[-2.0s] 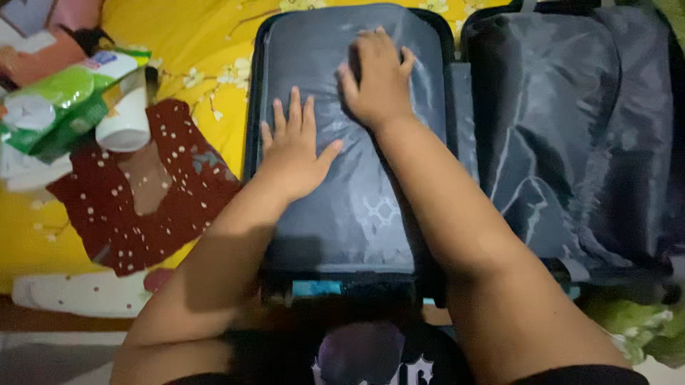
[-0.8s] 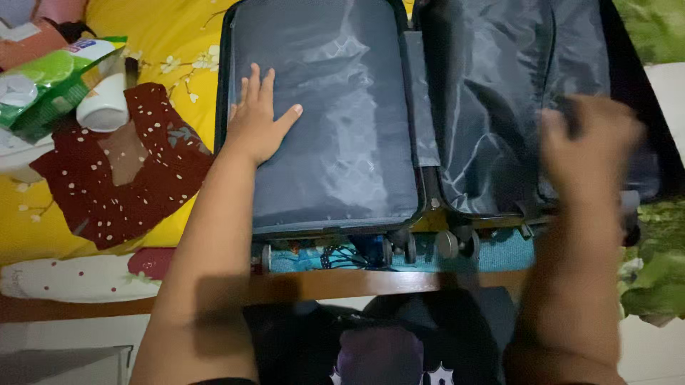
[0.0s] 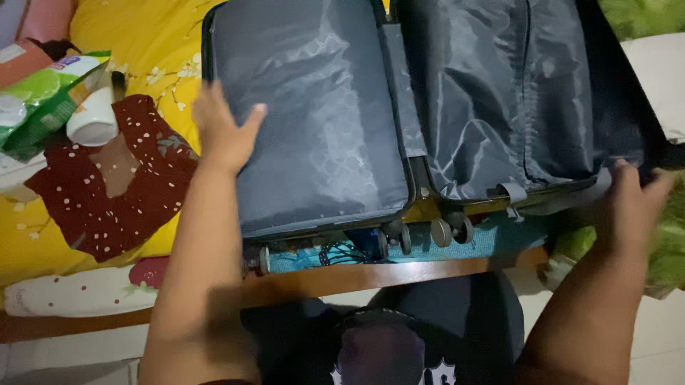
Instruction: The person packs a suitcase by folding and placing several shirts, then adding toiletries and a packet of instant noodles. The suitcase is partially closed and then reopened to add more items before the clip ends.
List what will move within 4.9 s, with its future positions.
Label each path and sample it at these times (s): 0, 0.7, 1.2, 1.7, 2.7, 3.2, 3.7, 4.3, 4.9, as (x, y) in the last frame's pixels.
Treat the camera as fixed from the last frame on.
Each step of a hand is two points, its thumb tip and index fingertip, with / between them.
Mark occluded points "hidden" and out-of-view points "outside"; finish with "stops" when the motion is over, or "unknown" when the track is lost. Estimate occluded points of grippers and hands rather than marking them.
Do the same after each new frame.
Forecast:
black suitcase with gray lining: (407, 98) (403, 95) (370, 107) (362, 83) stops
left hand: (260, 109)/(216, 82) (201, 163)/(196, 171) (157, 180)/(145, 176) (451, 153)/(472, 96) (444, 110)/(440, 95) (444, 110)/(442, 98) (422, 68)/(399, 21) (424, 19)/outside (438, 27)/outside
right hand: (621, 167)/(642, 167) (619, 173)/(653, 149) (565, 177)/(642, 155) (445, 145)/(457, 112) (437, 43)/outside (440, 33)/outside (430, 22)/outside (429, 24)/outside (473, 48)/(470, 16)

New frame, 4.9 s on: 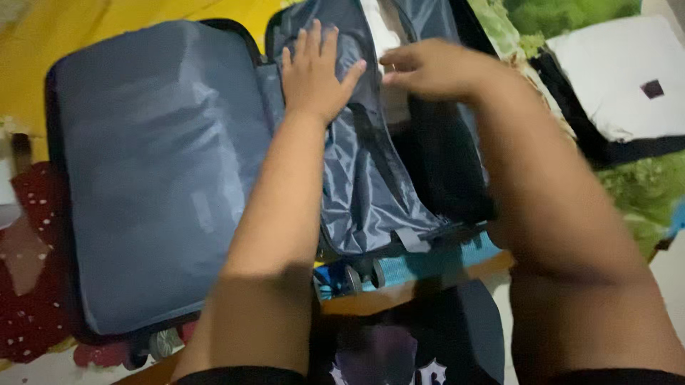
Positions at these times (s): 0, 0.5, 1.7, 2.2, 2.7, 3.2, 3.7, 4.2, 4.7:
folded white shirt with black label: (626, 77) (619, 81) (657, 45) (616, 19) outside outside (388, 26) (405, 19) (420, 30)
left hand: (359, 66)/(332, 29) (336, 65)/(339, 18) (343, 55)/(331, 67) (343, 53)/(333, 60) (338, 54)/(340, 44) (333, 52)/(338, 47) (321, 43)/(324, 12) (320, 48)/(321, 21) (334, 34)/outside
right hand: (396, 79)/(386, 49) (631, 132)/(646, 118) (601, 54)/(651, 26) unknown

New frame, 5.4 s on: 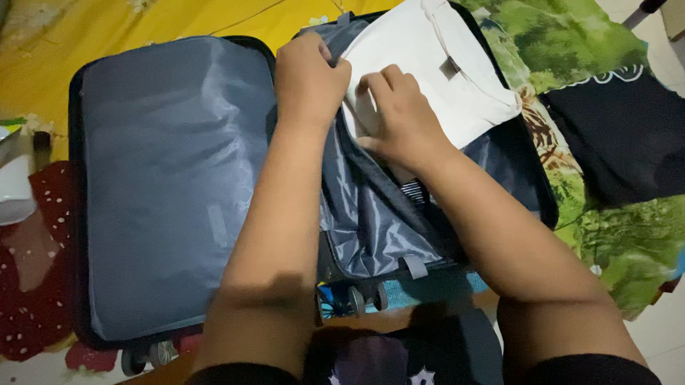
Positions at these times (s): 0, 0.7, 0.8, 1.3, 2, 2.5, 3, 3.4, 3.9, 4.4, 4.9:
folded white shirt with black label: (430, 75) (425, 52) (419, 56) (410, 64) (411, 71) (412, 55) (538, 73) (630, 85) (598, 138) (602, 132) (602, 132)
left hand: (339, 58)/(325, 57) (366, 2)/outside (369, 11)/(363, 2) (366, 26)/(358, 27) (349, 62)/(352, 57) (350, 60)/(340, 58) (374, 117)/(364, 71) (382, 142)/(376, 95) (377, 135)/(369, 96) (409, 192)/(436, 179) (362, 251)/(360, 210)
right hand: (367, 139)/(361, 89) (352, 50)/(338, 21) (336, 40)/(325, 9) (319, 46)/(315, 10) (353, 150)/(338, 101) (409, 101)/(396, 62) unknown

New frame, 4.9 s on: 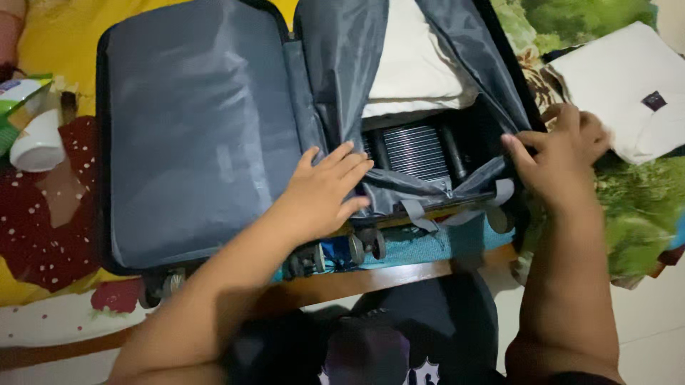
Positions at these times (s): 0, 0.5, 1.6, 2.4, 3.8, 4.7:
black suitcase with gray lining: (306, 113) (306, 113) (306, 113) (332, 67) (306, 101) (294, 98)
left hand: (370, 205)/(369, 164) (372, 238)/(371, 176) (399, 241)/(398, 170) outside (163, 329)/(171, 344) (164, 268)/(200, 271)
right hand: (502, 144)/(516, 145) (508, 159)/(510, 146) (548, 167)/(545, 132) (578, 171)/(565, 132) (397, 190)/(407, 156) (510, 140)/(514, 156)

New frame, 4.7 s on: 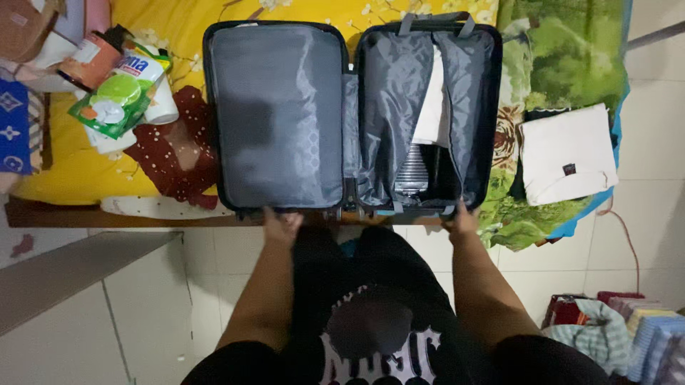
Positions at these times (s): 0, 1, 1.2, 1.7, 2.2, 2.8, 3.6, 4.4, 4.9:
green Mama Lemon pouch: (120, 92) (120, 92) (120, 92) (120, 92) (120, 92) (120, 92) (150, 99) (372, 161) (340, 156)
left hand: (265, 206)/(277, 204) (299, 209)/(304, 197) (298, 218)/(301, 215) (385, 309)/(395, 289) (376, 286)/(391, 282) (293, 230)/(295, 222) (142, 128)/(139, 127) (326, 205)/(324, 203) (321, 174)/(320, 168)
right hand: (461, 195)/(466, 195) (463, 202)/(472, 202) (437, 198)/(454, 187) (384, 201)/(388, 182) (386, 205)/(387, 185) (382, 205)/(389, 186) (379, 210)/(388, 198) (372, 171)/(381, 152) (354, 166)/(365, 136)

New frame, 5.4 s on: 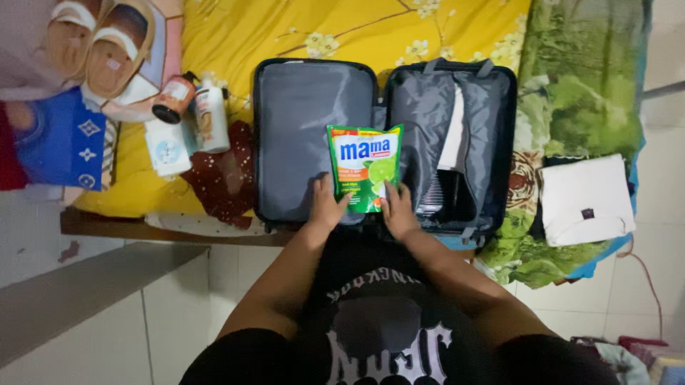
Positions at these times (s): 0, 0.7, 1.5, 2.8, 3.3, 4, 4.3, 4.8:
white and blue tissue pack: (169, 147) (169, 147) (142, 141) (332, 150) stops
left hand: (346, 195)/(329, 176) (178, 161)/(177, 168) (134, 138)/(148, 152) (324, 168)/(323, 168) (301, 265)/(309, 264) (305, 227)/(309, 224) (321, 206)/(326, 201) (331, 194)/(323, 177)
right hand: (380, 200)/(386, 178) (344, 200)/(349, 169) (343, 203)/(350, 174) (414, 264)/(411, 257) (427, 280)/(428, 269) (440, 276)/(445, 280) (408, 183)/(401, 183) (373, 184)/(375, 186)

